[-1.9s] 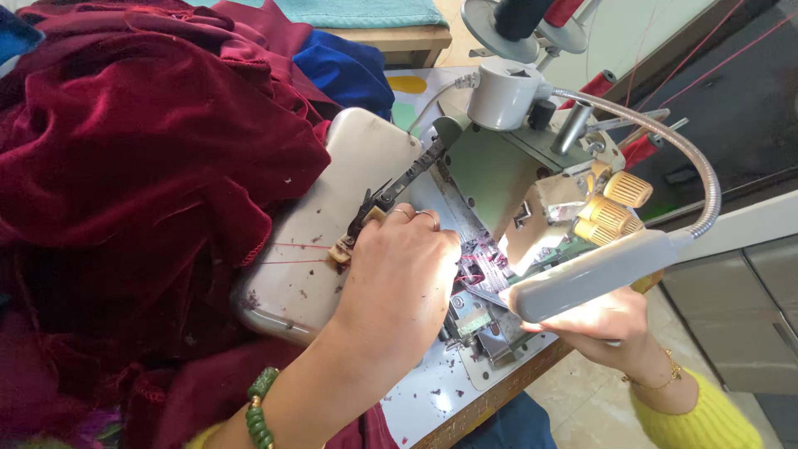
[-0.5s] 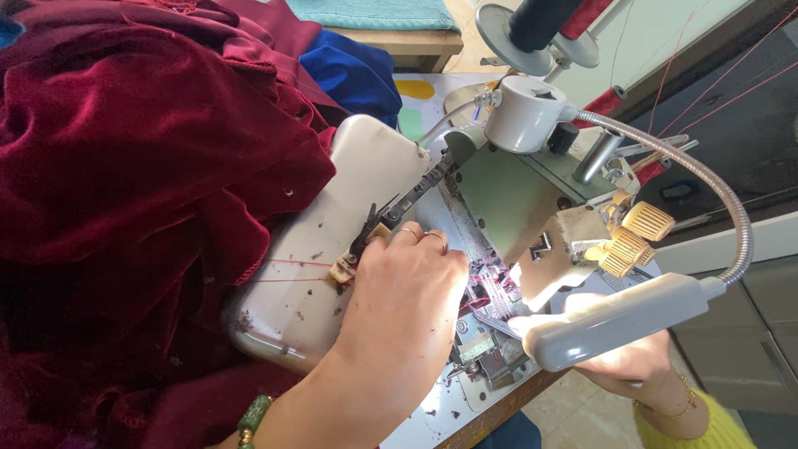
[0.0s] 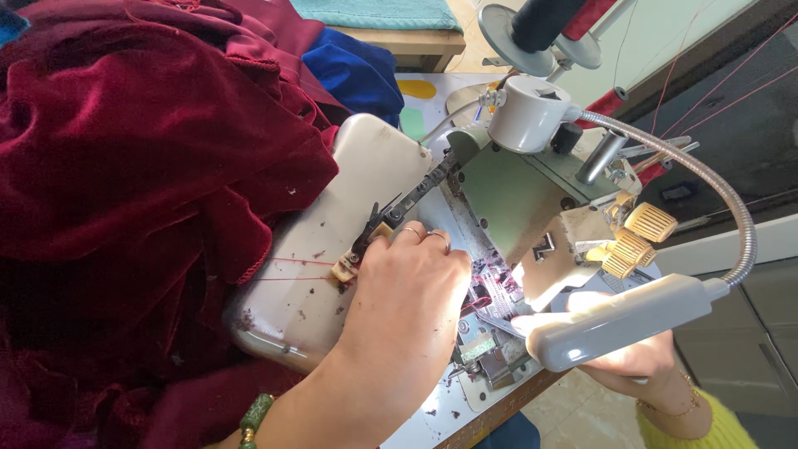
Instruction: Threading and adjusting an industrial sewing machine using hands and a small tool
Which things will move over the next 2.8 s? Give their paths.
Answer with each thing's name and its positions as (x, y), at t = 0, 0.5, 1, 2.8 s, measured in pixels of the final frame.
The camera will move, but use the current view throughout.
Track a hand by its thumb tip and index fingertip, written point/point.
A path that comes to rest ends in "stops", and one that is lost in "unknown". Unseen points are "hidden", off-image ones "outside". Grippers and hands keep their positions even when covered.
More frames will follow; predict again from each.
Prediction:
left hand: (435, 290)/(450, 291) (433, 295)/(449, 297) (434, 294)/(448, 299) outside
right hand: (558, 344)/(569, 342) (573, 346)/(578, 342) (567, 343)/(574, 334) (481, 432)/(468, 437)

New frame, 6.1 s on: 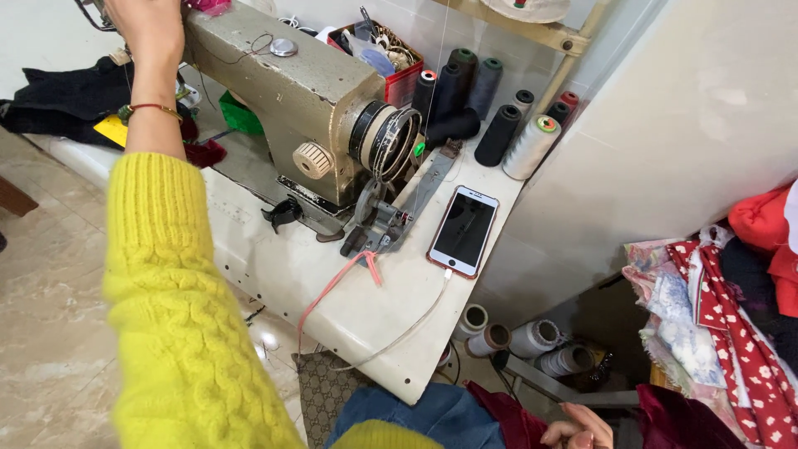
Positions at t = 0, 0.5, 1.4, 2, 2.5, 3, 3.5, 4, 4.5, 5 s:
left hand: (251, 14)/(226, 11) (239, 64)/(231, 67) outside outside outside outside outside outside outside outside
right hand: (584, 422)/(563, 403) (586, 425)/(562, 405) outside/(571, 425) outside outside outside outside outside outside outside

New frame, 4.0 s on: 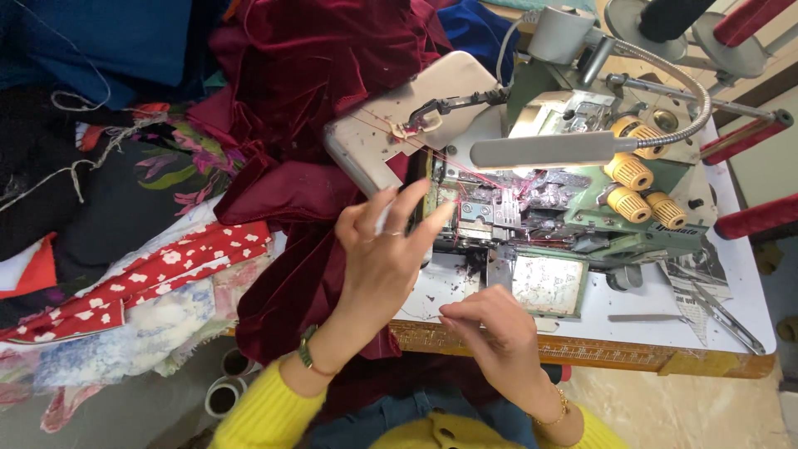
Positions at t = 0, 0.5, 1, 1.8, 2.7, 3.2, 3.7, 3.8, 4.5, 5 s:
metal thread snips: (727, 319) (727, 319) (727, 319) (727, 319) (735, 309) (740, 314) (544, 287) (526, 292) (506, 283) (531, 270)
strand of red thread: hidden hidden hidden (505, 296) (526, 308) (512, 291) (504, 289) (502, 289) (496, 288) (492, 287)
left hand: (401, 224)/(449, 207) (423, 197)/(418, 202) (449, 325)/(466, 307) (494, 285)/(498, 287) (517, 294)/(511, 296) (499, 281)/(495, 281) (489, 277)/(489, 281) (489, 276)/(489, 281) (485, 273)/(486, 279) (480, 271)/(480, 277)
right hand: (448, 317)/(444, 316) (452, 322)/(446, 319) (450, 362)/(449, 351) (544, 291)/(538, 291) (748, 322)/(753, 316) (747, 320)/(755, 332) (548, 302)/(547, 300) (532, 306)/(536, 304) (517, 299)/(513, 287) (538, 283)/(535, 273)

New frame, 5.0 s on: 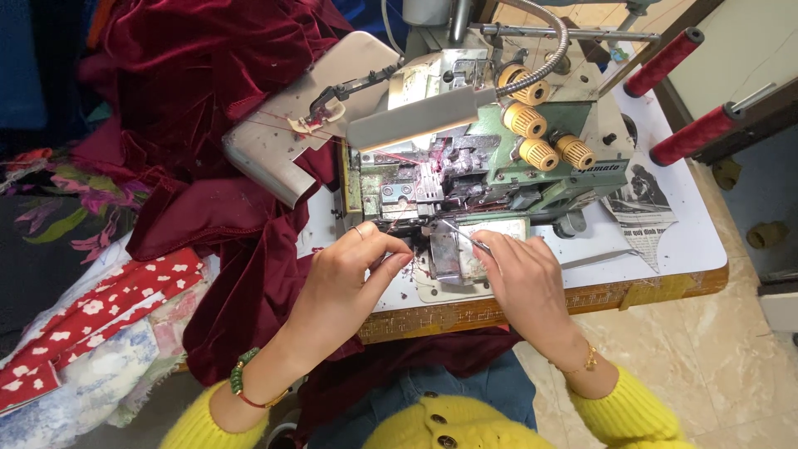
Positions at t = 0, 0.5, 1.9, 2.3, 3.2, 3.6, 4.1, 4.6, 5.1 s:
metal thread snips: (469, 239) (464, 252) (454, 285) (476, 284) (454, 280) (455, 280) (456, 283) (457, 285) (479, 256)
left hand: (404, 253)/(405, 260) (408, 252)/(409, 259) (412, 252)/(410, 256) (422, 255)/(416, 256) (415, 258)/(406, 269) (416, 259)/(406, 268) (419, 261)/(407, 269) (419, 261)/(408, 268) (421, 253)/(415, 264)
right hand: (474, 252)/(472, 241) (465, 264)/(461, 261) (466, 292)/(467, 283) (465, 300)/(494, 293) (445, 289)/(485, 289) (447, 290)/(483, 289) (446, 287)/(488, 296) (447, 289)/(486, 296) (486, 266)/(475, 247)

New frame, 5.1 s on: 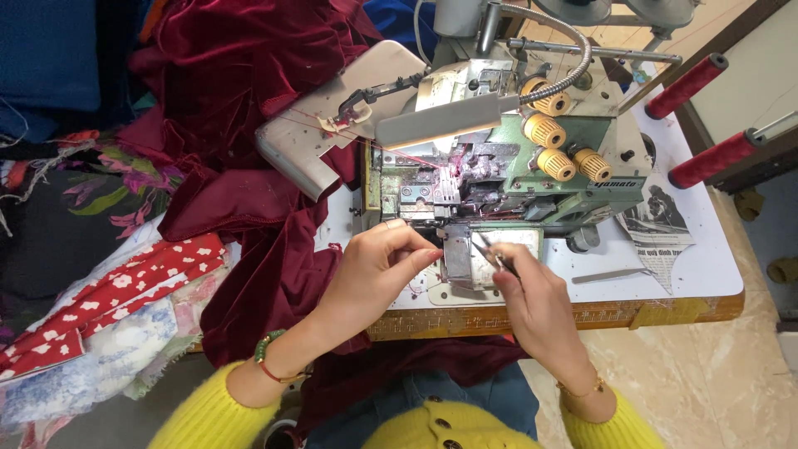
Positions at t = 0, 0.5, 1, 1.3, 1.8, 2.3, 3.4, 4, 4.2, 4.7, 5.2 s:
metal thread snips: (495, 257) (502, 275) (541, 240) (525, 242) (485, 240) (493, 231) (478, 245) (476, 238) (493, 252) (481, 249) (491, 234)
strand of red thread: (441, 268) (440, 266) (469, 233) (463, 227) (446, 227) (446, 228) (436, 228) (440, 226) (441, 227) (439, 221) (449, 221)
left hand: (437, 253)/(431, 264) (452, 243)/(457, 253) (441, 233)/(448, 231) (439, 226)/(451, 223) (438, 217)/(451, 228) (431, 221)/(444, 229) (433, 233)/(444, 226) (429, 228)/(439, 224) (429, 228)/(437, 223) (429, 220)/(445, 213) (426, 220)/(436, 214)
right hand: (499, 271)/(489, 253) (448, 254)/(455, 246) (502, 220)/(508, 235) (484, 224)/(487, 235) (446, 225)/(450, 235) (454, 221)/(460, 229) (443, 229)/(442, 224) (448, 225)/(453, 223) (452, 231)/(453, 222) (445, 224)/(444, 223) (472, 226)/(470, 222)

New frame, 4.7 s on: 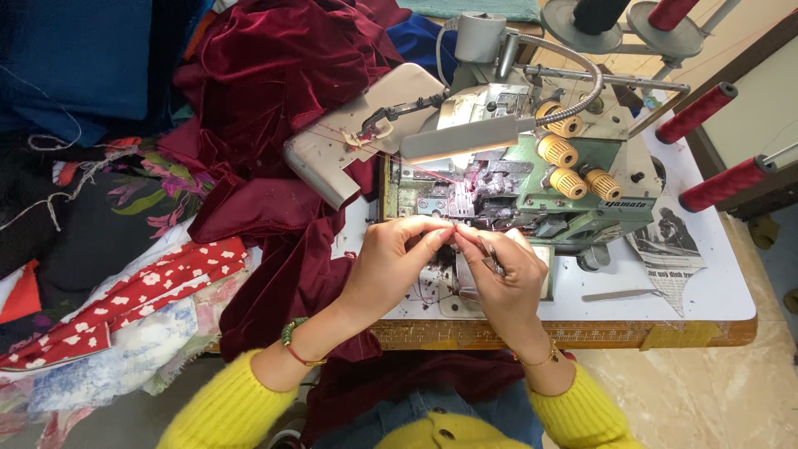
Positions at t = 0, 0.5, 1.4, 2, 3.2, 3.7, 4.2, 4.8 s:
metal thread snips: (494, 259) (503, 247) (513, 236) (514, 272) (448, 310) (473, 303) (639, 264) (645, 259)
strand of red thread: (454, 232) (464, 232) (472, 244) (464, 246) (396, 296) (413, 286) (428, 284) (428, 284)
left hand: (445, 231)/(460, 224) (441, 230)/(451, 226) (460, 245)/(462, 243) (455, 244)/(460, 243) (349, 254)/(347, 242) (376, 268)/(379, 260) (358, 267)/(356, 255) (343, 262)/(344, 256)
right hand: (459, 235)/(459, 234) (485, 238)/(483, 234) (483, 242)/(476, 238) (469, 254)/(471, 237) (411, 313)/(407, 323) (440, 292)/(432, 285) (633, 276)/(631, 275) (628, 306)/(618, 288)

